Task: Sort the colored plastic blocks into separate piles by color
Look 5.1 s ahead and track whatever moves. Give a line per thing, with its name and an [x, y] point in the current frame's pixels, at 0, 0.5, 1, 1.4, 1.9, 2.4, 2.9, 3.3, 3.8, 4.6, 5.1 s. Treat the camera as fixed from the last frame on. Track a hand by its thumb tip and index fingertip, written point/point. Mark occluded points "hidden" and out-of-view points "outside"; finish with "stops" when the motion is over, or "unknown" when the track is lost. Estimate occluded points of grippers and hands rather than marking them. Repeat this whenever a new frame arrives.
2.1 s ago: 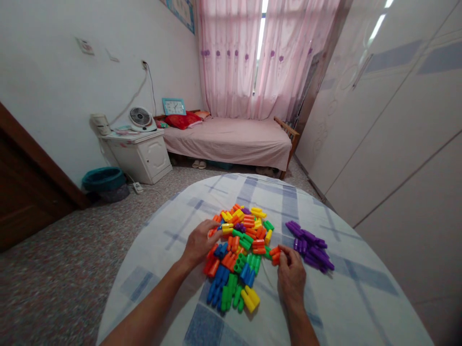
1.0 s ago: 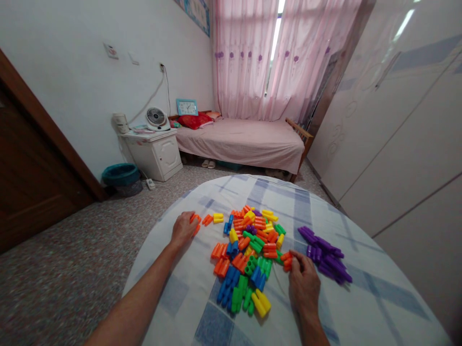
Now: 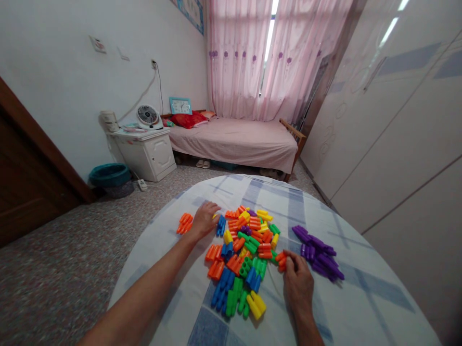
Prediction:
orange plastic block: [231, 215] [236, 214] [199, 213] [197, 217] [197, 217] [197, 217] [197, 217] hidden hidden hidden hidden
orange plastic block: [242, 210] [242, 210] [242, 210] [242, 210] [238, 204] [200, 207] [200, 211] stops
orange plastic block: hidden hidden hidden hidden hidden [238, 214] [240, 211] [216, 207] hidden hidden hidden
yellow plastic block: [215, 218] [215, 218] [215, 218] [215, 218] [215, 218] [215, 218] [215, 218] [215, 218] [215, 218] [231, 207] hidden
left hand: [217, 215]/[220, 210] [236, 218]/[237, 212] [200, 215]/[201, 210] [233, 207]/[234, 201] [239, 208]/[240, 203] [202, 210]/[203, 208] [242, 212]/[240, 211] [214, 206]/[218, 202] [205, 220]/[210, 216] [231, 211]/[233, 204] [244, 213]/[253, 212]

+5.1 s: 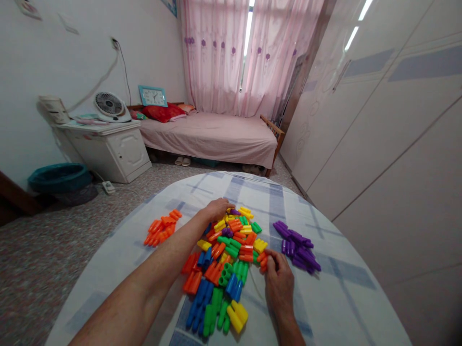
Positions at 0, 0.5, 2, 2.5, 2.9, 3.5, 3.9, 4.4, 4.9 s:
yellow plastic block: [229, 210] [228, 209] [217, 197] [207, 198] stops
yellow plastic block: [245, 211] [245, 211] [245, 211] [247, 212] [239, 200] [217, 199] stops
blue plastic block: [203, 230] [203, 230] [203, 230] [203, 230] [203, 230] [203, 230] [205, 226] [173, 249] [143, 307]
blue plastic block: [205, 258] [205, 258] [205, 258] [205, 258] [205, 258] [205, 258] [205, 258] [205, 258] [193, 268]
left hand: [225, 212]/[234, 211] [227, 214]/[232, 211] [213, 206]/[216, 199] [251, 218]/[247, 208] [242, 205]/[241, 195] [219, 211]/[221, 207] [206, 230]/[212, 220] [179, 253]/[184, 234] [193, 277]/[197, 260]

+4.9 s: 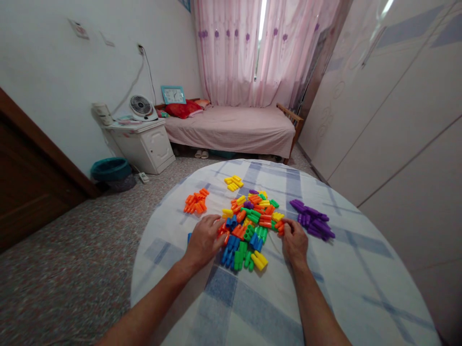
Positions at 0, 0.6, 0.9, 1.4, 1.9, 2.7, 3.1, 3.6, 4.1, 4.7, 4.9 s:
blue plastic block: [223, 229] [210, 215] [190, 230] stops
blue plastic block: [256, 242] [256, 242] [256, 242] [257, 241] [231, 244] [187, 249] [181, 254] stops
left hand: [224, 232]/[226, 222] [208, 217]/[211, 211] [190, 235]/[192, 225] [257, 247]/[257, 238] [264, 241]/[266, 239] [188, 236]/[190, 231] [183, 204]/[187, 199] [206, 191]/[204, 186] [235, 191]/[236, 175] [240, 194]/[242, 186] [239, 224]/[243, 217]

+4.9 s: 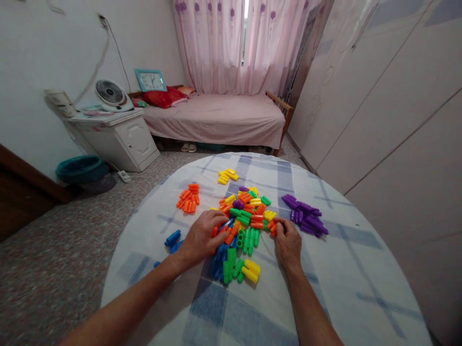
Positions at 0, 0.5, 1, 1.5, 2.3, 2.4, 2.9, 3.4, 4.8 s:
orange plastic block: [204, 232] [204, 232] [207, 230] [185, 196] [182, 197] [182, 197] hidden hidden hidden
orange plastic block: hidden hidden hidden [223, 218] [224, 217] [223, 215] [187, 188] [176, 194] [176, 194]
orange plastic block: hidden hidden hidden hidden hidden hidden [224, 203] hidden [245, 217]
yellow plastic block: hidden hidden hidden hidden hidden hidden [231, 198] [231, 198] [258, 217]
left hand: [228, 230]/[231, 221] [245, 248]/[248, 238] [209, 235]/[208, 226] [183, 200]/[188, 193] [223, 222]/[222, 220] [220, 219]/[220, 217] [189, 189]/[191, 188] unknown
right hand: [279, 223]/[274, 220] [280, 224]/[273, 219] [280, 224]/[273, 219] [279, 224]/[274, 219] [279, 224]/[274, 219] [279, 224]/[274, 219] [279, 223]/[274, 220] [279, 223]/[274, 220] [264, 224]/[262, 213]

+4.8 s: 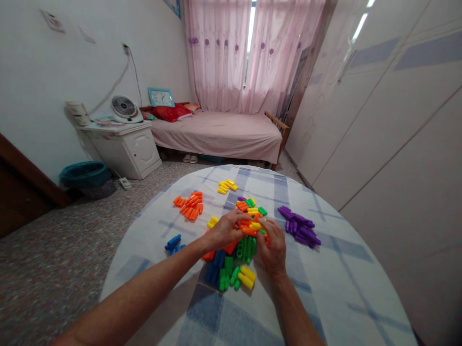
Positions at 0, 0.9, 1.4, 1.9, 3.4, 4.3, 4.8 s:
orange plastic block: [243, 225] [189, 204] [187, 206] [187, 206] hidden hidden hidden
yellow plastic block: [255, 226] [271, 225] [272, 226] hidden [231, 191] stops
yellow plastic block: hidden hidden hidden hidden [250, 200] [239, 188] [239, 188]
purple plastic block: [241, 199] [241, 199] [241, 199] [241, 199] [241, 199] [241, 199] [249, 193]
left hand: [243, 232]/[253, 220] [184, 211]/[191, 197] [219, 224]/[220, 213] [216, 214]/[222, 211] stops
right hand: [261, 232]/[259, 222] [273, 230]/[273, 225] [273, 228]/[274, 225] unknown

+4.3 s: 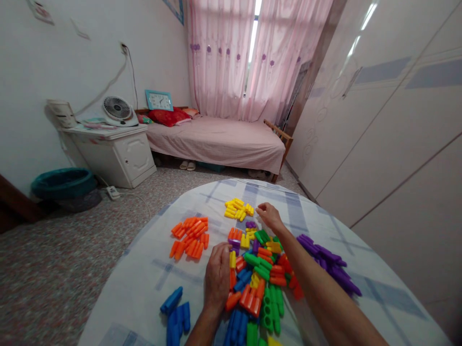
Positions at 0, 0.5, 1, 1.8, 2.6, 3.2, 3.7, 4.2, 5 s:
purple plastic block: [251, 225] [262, 217] [298, 244] hidden hidden hidden hidden hidden hidden
purple plastic block: [234, 245] [234, 245] [234, 245] [234, 242] [340, 260] [337, 258] hidden hidden hidden
purple plastic block: hidden hidden hidden [382, 337] [382, 337] [367, 304] [363, 296] stops
green plastic block: [280, 242] [280, 242] [280, 242] [280, 242] [280, 242] [280, 242] [280, 242] [280, 235] [287, 218]
right hand: [255, 210]/[255, 209] [263, 221]/[261, 216] [294, 245]/[291, 236] [236, 245]/[236, 244] [344, 268]/[339, 258] [356, 304]/[361, 288] [301, 253]/[295, 241] [284, 238]/[277, 233] [263, 234]/[263, 226]

